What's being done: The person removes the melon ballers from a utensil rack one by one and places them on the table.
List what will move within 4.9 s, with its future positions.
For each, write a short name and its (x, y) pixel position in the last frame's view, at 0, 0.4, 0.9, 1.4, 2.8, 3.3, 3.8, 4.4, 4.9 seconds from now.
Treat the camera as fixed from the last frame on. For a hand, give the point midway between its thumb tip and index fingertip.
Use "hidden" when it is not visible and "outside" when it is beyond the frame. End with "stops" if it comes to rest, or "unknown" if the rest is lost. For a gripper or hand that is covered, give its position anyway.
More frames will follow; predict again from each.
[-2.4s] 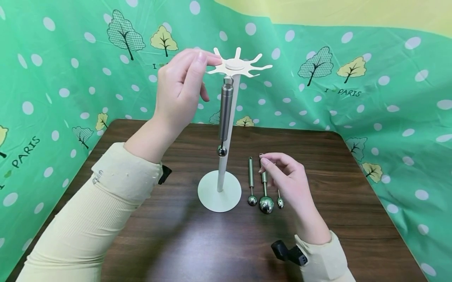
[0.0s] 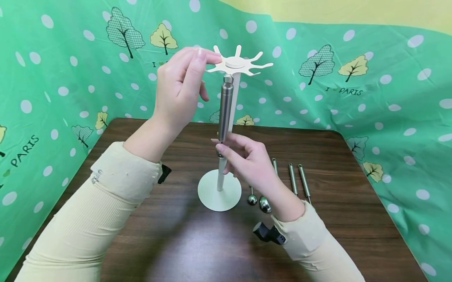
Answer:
small steel melon baller: (225, 118) (225, 121) (228, 122) (242, 129) (284, 150) (292, 153) (300, 158) (302, 169) (303, 171)
right hand: (223, 143) (224, 150) (232, 152) (239, 159) (279, 168) (289, 169) (296, 172) (303, 178) (306, 179)

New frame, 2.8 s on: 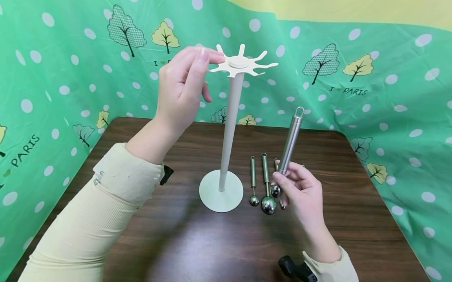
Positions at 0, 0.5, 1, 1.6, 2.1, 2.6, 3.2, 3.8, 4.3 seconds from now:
small steel melon baller: (288, 152) (297, 155) (304, 160) (306, 172) (307, 173) (313, 177) (325, 183) (323, 192) (323, 194)
right hand: (283, 170) (292, 171) (300, 174) (307, 180) (310, 181) (318, 182) (330, 185) (330, 195) (331, 196)

